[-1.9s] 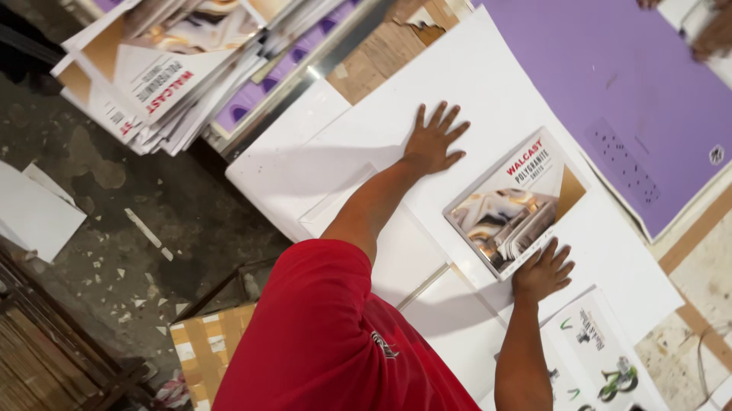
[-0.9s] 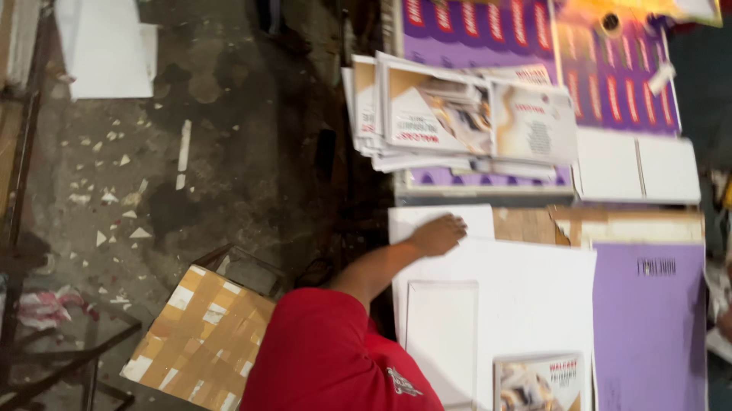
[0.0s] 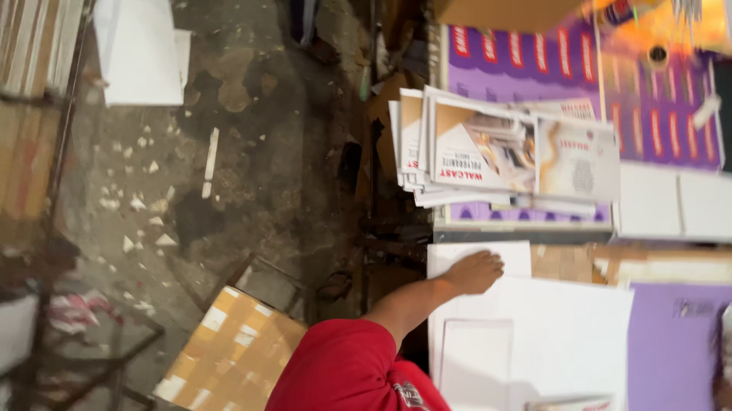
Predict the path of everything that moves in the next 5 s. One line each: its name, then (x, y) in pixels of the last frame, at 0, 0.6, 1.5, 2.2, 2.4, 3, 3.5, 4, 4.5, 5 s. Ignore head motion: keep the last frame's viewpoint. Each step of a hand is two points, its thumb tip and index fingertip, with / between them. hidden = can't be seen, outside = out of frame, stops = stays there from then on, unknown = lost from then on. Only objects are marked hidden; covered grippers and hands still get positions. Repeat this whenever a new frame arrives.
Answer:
Walcast Polygranite sample folder: (572, 404) (572, 404) (572, 404) (572, 404) (572, 404) (572, 404) (572, 404) (572, 404) outside outside
left hand: (495, 275)/(505, 268) (482, 282)/(491, 273) outside outside outside unknown

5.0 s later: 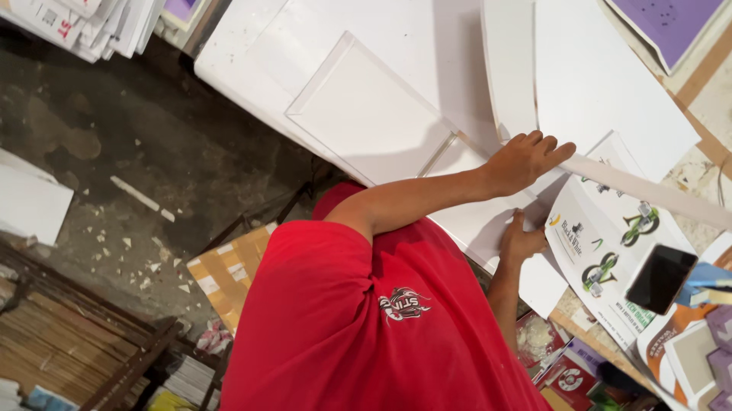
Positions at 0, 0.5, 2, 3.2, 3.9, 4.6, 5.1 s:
Walcast Polygranite sample folder: (532, 91) (497, 68) stops
Black & White printed sheet: (606, 240) (611, 233) (592, 230) stops
flat beige creasing tool with blue end: hidden hidden outside (289, 100) (371, 38) (282, 105) (209, 85)
left hand: (545, 161)/(573, 142) outside outside (308, 123)/(329, 125) (373, 50)/(375, 31) (298, 86)/(298, 68) (237, 36)/(237, 28)
right hand: (518, 211)/(549, 221) (519, 215)/(550, 226) (524, 219)/(552, 224) (371, 101)/(394, 75) (449, 164)/(483, 167) (405, 144)/(431, 116) (381, 110)/(412, 84)

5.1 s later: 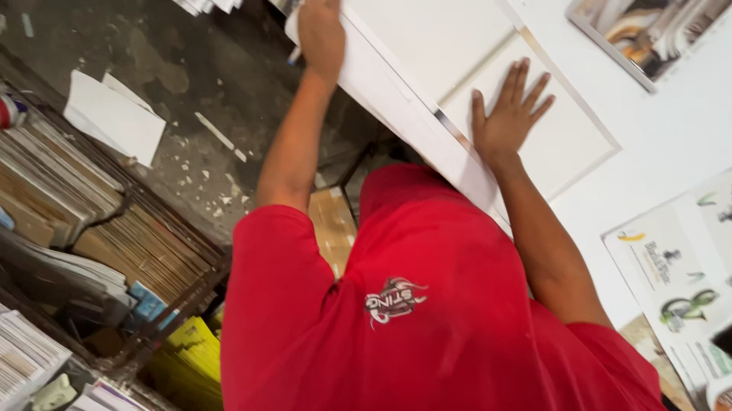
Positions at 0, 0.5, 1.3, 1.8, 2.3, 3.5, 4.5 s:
white Walcast cover with folded edges: (475, 71) (475, 71) (475, 71) (475, 71) (475, 71) outside outside
flat beige creasing tool with blue end: (300, 46) hidden hidden (564, 145) hidden outside outside
left hand: outside (430, 112)/(434, 95) (503, 117)/(504, 105) (583, 162)/(607, 152) (441, 26)/(440, 16) outside (385, 1)/(378, 7)
right hand: (476, 92)/(519, 64) (479, 101)/(516, 66) (541, 151)/(573, 127) (509, 203)/(540, 201) (546, 191)/(588, 200) outside (609, 88)/(629, 71)

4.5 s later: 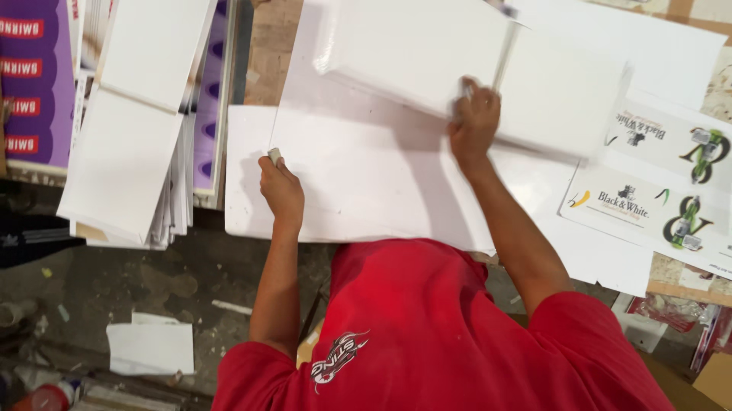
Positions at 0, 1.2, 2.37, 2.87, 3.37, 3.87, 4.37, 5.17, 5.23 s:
white Walcast cover with folded edges: (498, 74) (417, 196) (396, 193) stops
flat beige creasing tool with blue end: (276, 158) (428, 164) (483, 169) (475, 170) (455, 157) (487, 153) (492, 171) (509, 165) (510, 164)
left hand: (280, 162)/(278, 168) (410, 172)/(418, 150) (456, 181)/(466, 156) (437, 187)/(446, 164) (431, 173)/(428, 153) (464, 162)/(472, 138) (499, 168)/(515, 152) unknown
right hand: (462, 116)/(463, 101) (451, 199)/(472, 174) (705, 198)/outside outside outside (470, 263)/(508, 208) (477, 262)/(520, 219) (498, 254)/(501, 238) (498, 253)/(501, 239)

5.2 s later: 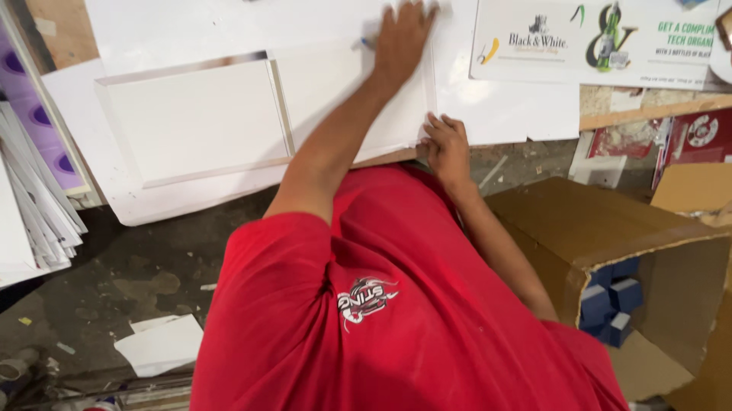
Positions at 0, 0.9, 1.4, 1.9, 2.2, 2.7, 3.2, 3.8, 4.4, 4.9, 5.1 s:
white Walcast cover with folded edges: (280, 108) (287, 98) (300, 94) (318, 83) (301, 114) (298, 94) (298, 90) (308, 80) (310, 71) (316, 85) (315, 74)
flat beige creasing tool with blue end: (395, 29) (341, 150) (247, 157) (138, 165) (63, 171) (63, 171) (63, 171) (63, 171) (63, 171) (63, 171) (89, 162)
left hand: (421, 22)/outside (357, 158)/(368, 150) (213, 87)/(212, 69) unknown
right hand: (428, 140)/(427, 125) (431, 151)/(440, 83) (369, 110)/(378, 63) (354, 100)/(367, 67) (159, 48)/(137, 25) (142, 41)/(126, 33) (144, 44)/(96, 34) (188, 68)/(130, 80) (191, 66)/(175, 74) (198, 80)/(175, 65) (201, 106)/(174, 70)

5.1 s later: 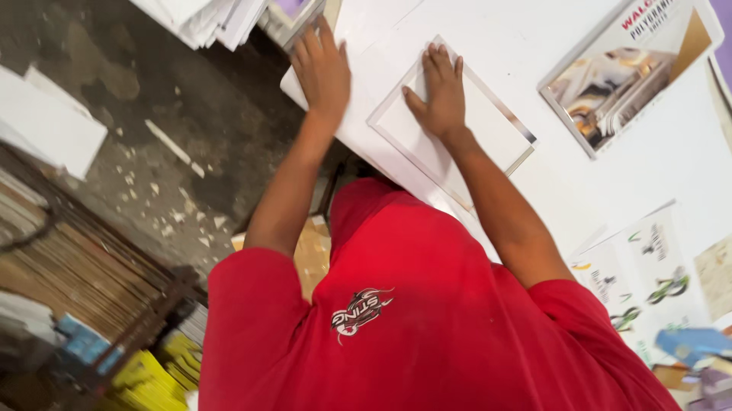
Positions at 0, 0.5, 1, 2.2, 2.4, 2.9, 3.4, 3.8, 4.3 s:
white Walcast cover with folded edges: (501, 177) (502, 179) (480, 193) (487, 189) (473, 200) (469, 157) outside outside outside
Walcast Polygranite sample folder: (629, 69) (629, 69) (629, 69) (629, 69) (629, 69) (629, 69) (629, 69) (629, 69) (690, 72)
flat beige creasing tool with blue end: (342, 51) (377, 84) (465, 18) outside stops
left hand: (344, 47)/(326, 21) (393, 95)/(399, 92) (482, 33)/(486, 33) outside (444, 69)/(437, 17) (369, 44)/(373, 11) outside outside (365, 19)/outside
right hand: (407, 89)/(426, 55) (456, 94)/(475, 70) (460, 86)/(482, 67) (456, 86)/(476, 65) (484, 130)/(542, 119) (512, 186)/(518, 167) outside (581, 96)/(660, 120) (604, 138)/(638, 152)

